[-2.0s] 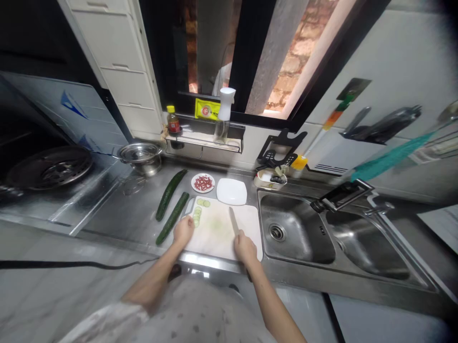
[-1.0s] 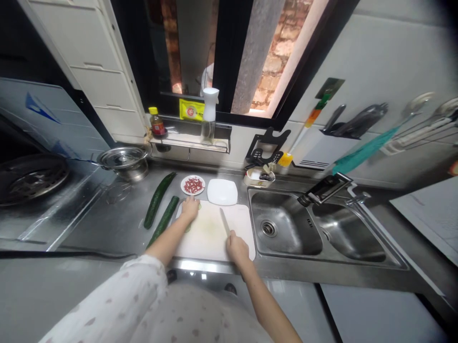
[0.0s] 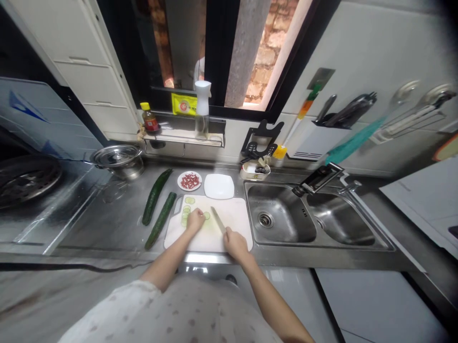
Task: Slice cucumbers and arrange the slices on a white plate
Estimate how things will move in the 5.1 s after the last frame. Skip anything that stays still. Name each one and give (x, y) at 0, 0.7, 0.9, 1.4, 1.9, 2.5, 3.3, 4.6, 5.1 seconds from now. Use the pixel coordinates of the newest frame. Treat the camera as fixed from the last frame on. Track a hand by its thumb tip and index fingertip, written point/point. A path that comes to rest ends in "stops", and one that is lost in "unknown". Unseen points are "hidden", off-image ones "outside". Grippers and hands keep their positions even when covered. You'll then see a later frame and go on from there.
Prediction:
right hand: (227, 233)/(226, 233) (225, 242)/(224, 241) (225, 243)/(223, 241) (225, 241)/(222, 239) (223, 238)/(220, 236) (225, 241)/(222, 239) (222, 237)/(220, 235) (226, 233)/(223, 232) (225, 231)/(223, 231)

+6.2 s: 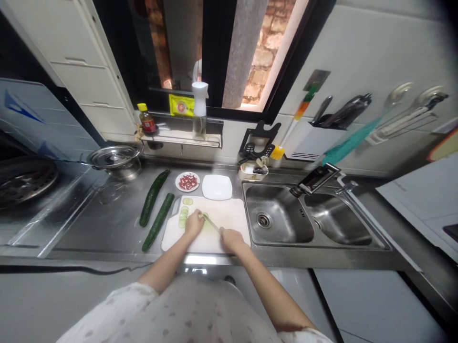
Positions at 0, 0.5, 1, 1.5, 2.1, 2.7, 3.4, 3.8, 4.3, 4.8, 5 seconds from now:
kitchen knife: (217, 228) (223, 234) (229, 225) (230, 224) (228, 223) (228, 223) (228, 223) stops
round cucumber slice: (205, 216) (206, 217) (206, 216) (194, 227) (183, 226) (183, 228) (183, 228) (183, 228) (183, 228) hidden hidden
round cucumber slice: (188, 201) (188, 201) (188, 201) (188, 201) (188, 201) (188, 201) (192, 201) (195, 207) (196, 208) (206, 217) (206, 219)
left hand: (202, 217)/(201, 214) (203, 217)/(203, 215) (203, 215)/(203, 215) (193, 226)/(191, 228) (179, 225)/(179, 227) (187, 206)/(187, 200) (192, 201)/(192, 203) (193, 207)/(192, 204) (192, 206)/(193, 206) (203, 216)/(203, 212) (200, 218)/(201, 214)
right hand: (224, 235)/(221, 233) (231, 242)/(228, 241) (233, 231)/(232, 230) (232, 229)/(232, 230) (231, 230)/(231, 231) stops

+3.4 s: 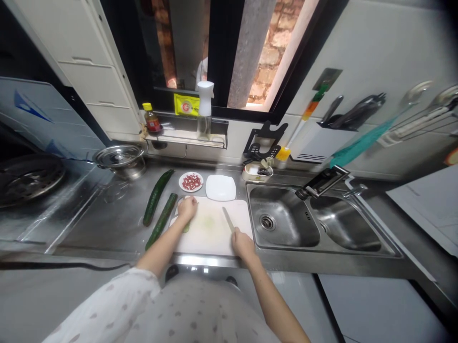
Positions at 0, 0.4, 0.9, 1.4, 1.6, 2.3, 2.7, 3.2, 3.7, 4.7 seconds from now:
kitchen knife: (231, 225) (231, 225) (231, 226) (231, 227) (229, 228) (221, 236) (221, 237) (222, 235) (220, 232) (220, 232)
round cucumber slice: (195, 202) (199, 207) (199, 209) (209, 218) stops
left hand: (195, 202)/(195, 203) (197, 208)/(195, 205) (195, 207)/(196, 206) (206, 217)/(206, 214) (203, 219)/(204, 215) stops
right hand: (235, 233)/(235, 233) (235, 233)/(235, 234) (235, 233)/(235, 234) (235, 234)/(234, 233) (233, 235)/(233, 235) (226, 244)/(226, 244) (227, 244)/(226, 244) (229, 243)/(227, 242) stops

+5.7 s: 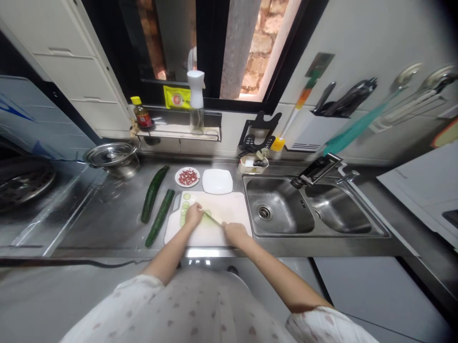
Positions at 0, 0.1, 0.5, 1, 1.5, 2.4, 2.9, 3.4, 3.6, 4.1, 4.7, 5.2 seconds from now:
kitchen knife: (218, 223) (218, 223) (219, 222) (220, 224) (224, 229) (234, 216) stops
round cucumber slice: (206, 214) (206, 214) (206, 215) (206, 214) (207, 214) (208, 213) (209, 214) (191, 221) (186, 225) stops
left hand: (202, 211)/(201, 208) (202, 211)/(200, 208) (202, 211)/(200, 208) (202, 211)/(201, 208) (202, 211)/(201, 209) (205, 215)/(206, 211) (207, 213)/(206, 213) (191, 221)/(189, 222) (183, 224)/(183, 223) (180, 224)/(180, 221) (185, 199)/(184, 194) (187, 195)/(186, 193)
right hand: (227, 228)/(225, 228) (227, 228)/(225, 228) (227, 228)/(225, 228) (228, 230)/(225, 230) (232, 238)/(230, 236) (238, 222)/(237, 221) stops

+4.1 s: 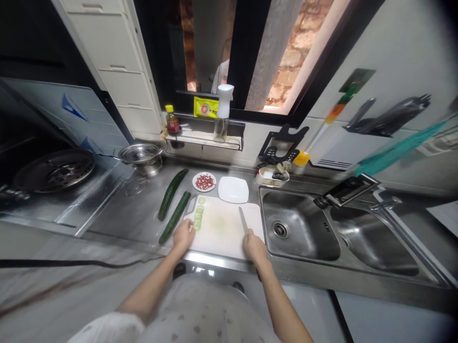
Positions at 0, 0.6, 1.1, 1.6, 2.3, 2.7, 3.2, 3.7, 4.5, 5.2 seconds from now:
kitchen knife: (245, 226) (245, 226) (246, 227) (245, 228) (234, 237) (233, 237) (232, 237) (231, 235) (233, 239) (230, 233)
round cucumber slice: (201, 200) (201, 200) (203, 201) (221, 218) stops
left hand: (192, 228)/(192, 225) (200, 204)/(199, 198) (202, 200)/(201, 198) (221, 217)/(218, 218) (218, 219)/(216, 217) stops
right hand: (248, 235)/(247, 235) (247, 236)/(247, 235) (248, 236)/(248, 235) (247, 236)/(247, 235) (239, 246)/(237, 246) (239, 247)/(237, 246) (238, 249)/(235, 245) (237, 244)/(233, 241) (240, 250)/(236, 246) (237, 242)/(233, 239)

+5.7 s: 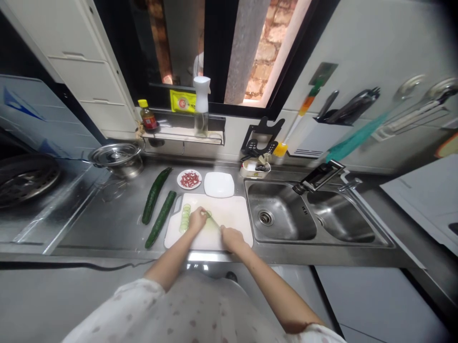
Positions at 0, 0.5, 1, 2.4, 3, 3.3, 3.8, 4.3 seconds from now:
kitchen knife: (218, 226) (219, 224) (221, 226) (225, 233) (225, 233) (226, 233) (225, 234) (233, 229)
round cucumber slice: (208, 215) (209, 215) (208, 214) (209, 214) (208, 214) (200, 222) (184, 232) (184, 232)
left hand: (204, 215)/(205, 212) (204, 215)/(206, 212) (204, 215)/(205, 212) (207, 213)/(206, 211) (206, 213)/(205, 214) (198, 223)/(196, 224) (179, 232)/(180, 230) (180, 232)/(180, 231)
right hand: (225, 234)/(222, 231) (226, 232)/(223, 230) (228, 233)/(226, 231) (233, 243)/(229, 240) (232, 242)/(229, 240) (231, 242)/(230, 241) (231, 242)/(230, 241) (235, 232)/(235, 233)

